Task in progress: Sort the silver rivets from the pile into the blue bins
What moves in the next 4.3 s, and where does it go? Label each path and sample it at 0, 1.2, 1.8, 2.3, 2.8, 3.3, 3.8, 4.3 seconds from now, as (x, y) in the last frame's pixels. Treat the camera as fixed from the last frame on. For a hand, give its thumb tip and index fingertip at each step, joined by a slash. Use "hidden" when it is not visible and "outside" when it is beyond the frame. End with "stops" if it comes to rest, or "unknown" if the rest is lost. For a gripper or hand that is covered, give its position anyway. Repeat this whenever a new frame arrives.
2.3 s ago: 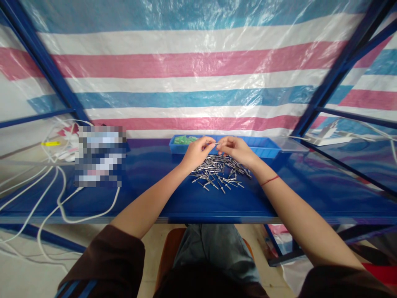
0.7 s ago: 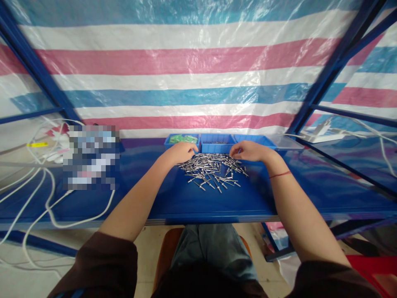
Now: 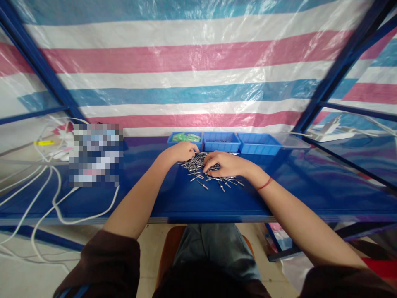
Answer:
left hand: (192, 153)/(199, 154) (186, 156)/(193, 160) (211, 159)/(218, 156) (213, 170)/(215, 170) (220, 169)/(222, 169) (210, 166)/(211, 165) (216, 158)/(215, 154) (215, 138)/(213, 139)
right hand: (209, 175)/(204, 176) (240, 160)/(236, 158) (243, 162)/(236, 158) (241, 160)/(236, 159) (238, 159)/(232, 157) (233, 163)/(228, 161) (217, 149)/(218, 146) (217, 140)/(218, 141)

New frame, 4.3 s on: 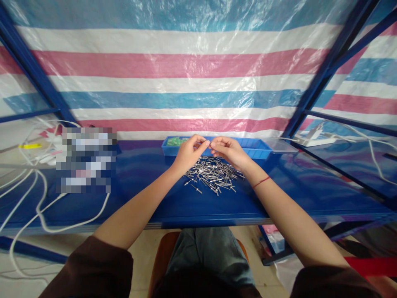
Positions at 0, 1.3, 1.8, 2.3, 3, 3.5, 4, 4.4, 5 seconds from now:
silver rivet: hidden hidden hidden hidden (210, 156) (217, 150) stops
left hand: (208, 143)/(206, 144) (204, 167)/(201, 158) (199, 187)/(195, 162) (209, 169)/(211, 160) (201, 140)/(204, 138) (215, 154)/(215, 152) (213, 149)/(214, 148) (212, 148)/(213, 147) (211, 151)/(212, 150)
right hand: (211, 145)/(212, 145) (245, 135)/(249, 131) (219, 191)/(223, 161) (211, 171)/(209, 166) (210, 156)/(210, 159) (217, 146)/(217, 146) (216, 146)/(213, 153) (216, 148)/(217, 152) (216, 150)/(218, 154)

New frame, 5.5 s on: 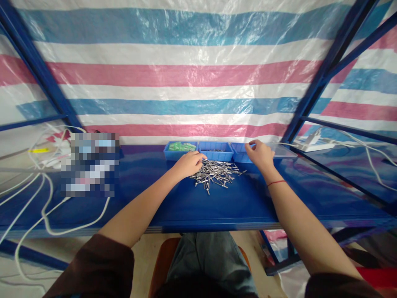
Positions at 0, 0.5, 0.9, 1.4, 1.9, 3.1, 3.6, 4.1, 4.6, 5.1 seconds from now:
silver rivet: hidden (212, 162) (215, 156) (214, 157) (217, 156) hidden hidden hidden hidden hidden
silver rivet: hidden hidden hidden hidden hidden hidden (212, 162) (214, 155) (215, 155) (231, 145)
left hand: (201, 162)/(207, 159) (210, 160)/(210, 162) (214, 158)/(214, 156) (212, 154)/(212, 154) (211, 156)/(212, 159) (213, 171)/(214, 169) (208, 158)/(209, 161) (212, 156)/(214, 161) (213, 158)/(213, 157) (216, 165)/(216, 156)
right hand: (246, 144)/(247, 146) (214, 165)/(211, 166) (213, 160)/(212, 162) (213, 159)/(212, 160) (217, 156)/(217, 159) (219, 161)/(217, 165) (216, 165)/(213, 163) (215, 156)/(213, 155) (216, 155)/(215, 154) (229, 144)/(232, 150)

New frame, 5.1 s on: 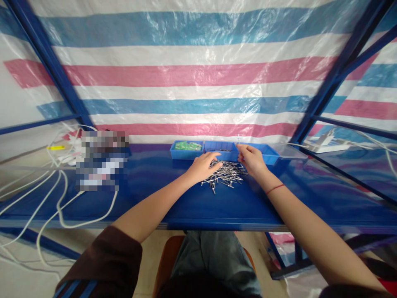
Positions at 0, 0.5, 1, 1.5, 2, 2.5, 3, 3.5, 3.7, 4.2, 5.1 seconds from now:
left hand: (222, 164)/(222, 155) (220, 173)/(221, 173) (217, 159)/(219, 160) (221, 159)/(223, 160) (220, 156)/(218, 155) (225, 178)/(225, 173) (217, 162)/(217, 164) (218, 158)/(221, 160) (222, 162)/(223, 164) (220, 158)/(220, 155) (220, 171)/(220, 173)
right hand: (235, 144)/(238, 149) (236, 145)/(235, 149) (220, 160)/(220, 161) (221, 156)/(222, 158) (220, 156)/(220, 157) (253, 140)/(249, 145) (228, 160)/(225, 158) (222, 157)/(221, 157) (221, 158)/(222, 159) (222, 155)/(221, 157) (237, 146)/(236, 151)

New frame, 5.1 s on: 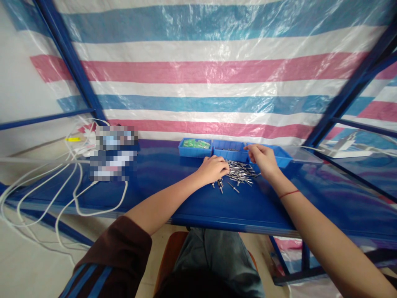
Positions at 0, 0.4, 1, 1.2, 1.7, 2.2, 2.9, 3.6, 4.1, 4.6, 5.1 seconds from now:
silver rivet: hidden hidden (231, 157) (231, 156) (230, 156) (234, 146) hidden hidden hidden hidden hidden
silver rivet: hidden hidden hidden hidden hidden hidden hidden (229, 158) (230, 154) (229, 154) (236, 150)
left hand: (229, 171)/(228, 172) (230, 174)/(229, 174) (230, 159)/(231, 161) (230, 158)/(231, 160) (231, 159)/(231, 160) (231, 159)/(227, 150) (228, 173)/(227, 173) (227, 159)/(228, 163) (229, 154)/(228, 155) (228, 152)/(228, 152) (229, 158)/(231, 155)
right hand: (247, 146)/(246, 151) (235, 158)/(232, 161) (232, 159)/(228, 158) (231, 159)/(228, 157) (231, 156)/(230, 155) (238, 150)/(239, 154) (247, 148)/(246, 150) (232, 161)/(228, 158) (229, 158)/(230, 157) (229, 157)/(230, 158) (237, 150)/(238, 154)

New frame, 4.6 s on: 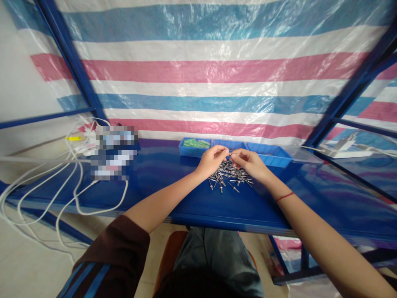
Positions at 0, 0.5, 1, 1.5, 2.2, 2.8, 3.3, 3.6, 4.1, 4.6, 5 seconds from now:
silver rivet: (230, 154) (236, 150) (278, 145) hidden hidden hidden hidden hidden hidden hidden hidden
left hand: (228, 151)/(228, 151) (229, 157)/(232, 155) (233, 176)/(232, 174) (228, 159)/(228, 162) (226, 150)/(229, 154) (225, 154)/(224, 151) (222, 165)/(222, 163) (221, 166)/(222, 162) (222, 168)/(223, 164) (222, 153)/(225, 154) (223, 152)/(225, 152)
right hand: (229, 156)/(231, 157) (238, 149)/(239, 153) (275, 143)/(275, 144) (233, 156)/(231, 155) (225, 150)/(226, 152) (229, 152)/(227, 155) (257, 140)/(250, 150) (230, 162)/(229, 165) (231, 165)/(229, 169) (219, 149)/(221, 152) (222, 147)/(224, 149)

